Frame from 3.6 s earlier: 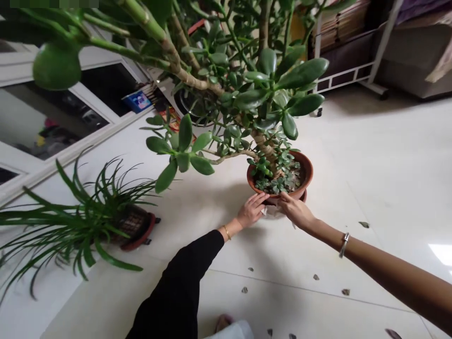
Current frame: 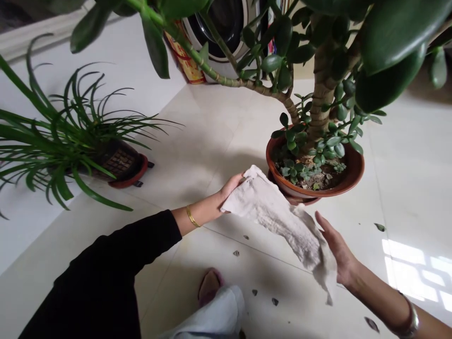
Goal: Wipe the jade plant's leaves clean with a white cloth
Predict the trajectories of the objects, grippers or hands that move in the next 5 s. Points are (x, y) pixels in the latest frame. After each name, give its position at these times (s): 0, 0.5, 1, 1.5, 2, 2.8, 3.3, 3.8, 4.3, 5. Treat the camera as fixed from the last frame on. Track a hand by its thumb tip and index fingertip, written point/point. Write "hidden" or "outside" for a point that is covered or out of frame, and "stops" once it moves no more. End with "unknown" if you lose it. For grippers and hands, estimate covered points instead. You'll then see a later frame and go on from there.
white cloth: (282, 218) (288, 199) (305, 204) (304, 179) (299, 174) (296, 174) (295, 173) (295, 172) (275, 188) (282, 185)
right hand: (308, 215)/(289, 225) (309, 226)/(317, 237) unknown

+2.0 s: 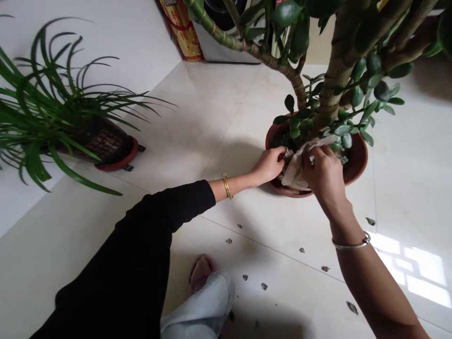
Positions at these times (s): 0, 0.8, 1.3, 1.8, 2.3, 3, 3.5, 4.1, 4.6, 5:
white cloth: (298, 166) (295, 165) (294, 164) (295, 163) (273, 179) (280, 176) (278, 179) (295, 174) (291, 170) (290, 168)
left hand: (284, 160)/(288, 163) (287, 157)/(286, 162) (287, 156)/(286, 160) (277, 156)/(282, 161) (283, 146)/(285, 144) (293, 156)/(292, 153) (277, 147)/(271, 156) (289, 168)/(289, 168) (286, 169)/(288, 165) (287, 173)/(287, 164)
right hand: (307, 156)/(303, 158) (306, 158)/(300, 156) (303, 156)/(299, 158) (309, 165)/(300, 166) (271, 199)/(268, 196) (276, 193)/(273, 191) (285, 192)/(287, 193) (298, 169)/(296, 174) (294, 160)/(292, 167) (293, 158)/(294, 165)

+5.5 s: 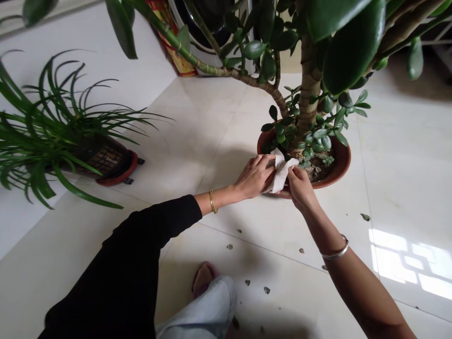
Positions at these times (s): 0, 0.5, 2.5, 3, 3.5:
white cloth: (281, 172) (277, 183) (251, 230) (278, 256) (351, 283)
green plastic basin: hidden hidden outside (138, 271) (261, 237)
left hand: (278, 178)/(278, 169) (271, 179)/(274, 181) outside (131, 284)/(134, 287) (238, 242)/(237, 236)
right hand: (279, 164)/(284, 171) (276, 176)/(275, 181) (243, 223)/(230, 220) (269, 250)/(269, 235) (331, 269)/(330, 266)

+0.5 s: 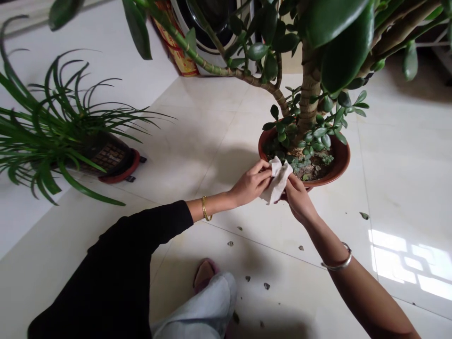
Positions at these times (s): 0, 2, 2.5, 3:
white cloth: (277, 181) (252, 225) (278, 250) (348, 274)
green plastic basin: hidden outside (140, 266) (261, 234)
left hand: (271, 177)/(275, 179) outside (134, 278)/(136, 281) (238, 238)/(238, 232)
right hand: (277, 174)/(275, 178) (244, 217)/(231, 215) (269, 244)/(270, 231) (329, 261)/(328, 260)

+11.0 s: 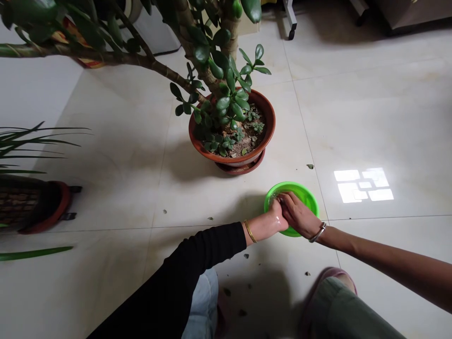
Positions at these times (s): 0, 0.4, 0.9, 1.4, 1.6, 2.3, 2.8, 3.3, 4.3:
white cloth: (280, 202) (286, 204) (286, 202) (287, 203) hidden hidden hidden hidden (274, 188)
green plastic basin: (292, 208) (292, 208) (292, 208) (292, 208) (292, 208) (292, 205) (358, 199) (423, 212) (377, 211)
left hand: (289, 190)/(300, 195) (280, 197)/(293, 203) (281, 204)/(285, 198) (274, 202)/(281, 204) (275, 202)/(280, 206) (275, 210)/(267, 215) (340, 198)/(326, 205) (403, 202)/(388, 213) (285, 192)/(280, 179)
right hand: (281, 205)/(275, 201) (285, 201)/(286, 206) (283, 197)/(284, 203) (285, 201)/(286, 208) (285, 204)/(286, 203) (303, 229)/(299, 219) (374, 215)/(356, 213) (436, 232)/(416, 228) (272, 200)/(265, 188)

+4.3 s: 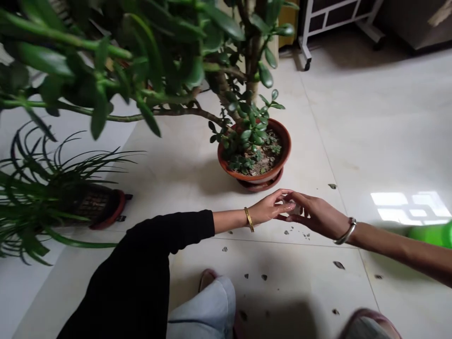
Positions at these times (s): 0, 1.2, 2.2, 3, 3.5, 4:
white cloth: (291, 204) (262, 188) (251, 186) (264, 190) (269, 186) (264, 189)
left hand: (301, 209)/(297, 196) (258, 195)/(252, 192) (254, 163)/(252, 172) (260, 209)/(270, 178) (257, 207)/(257, 186) (237, 193)/(242, 180)
right hand: (289, 216)/(283, 203) (272, 184)/(271, 182) (267, 197)/(280, 185) (264, 203)/(272, 198) (286, 175)/(288, 184) (284, 178)/(278, 183)

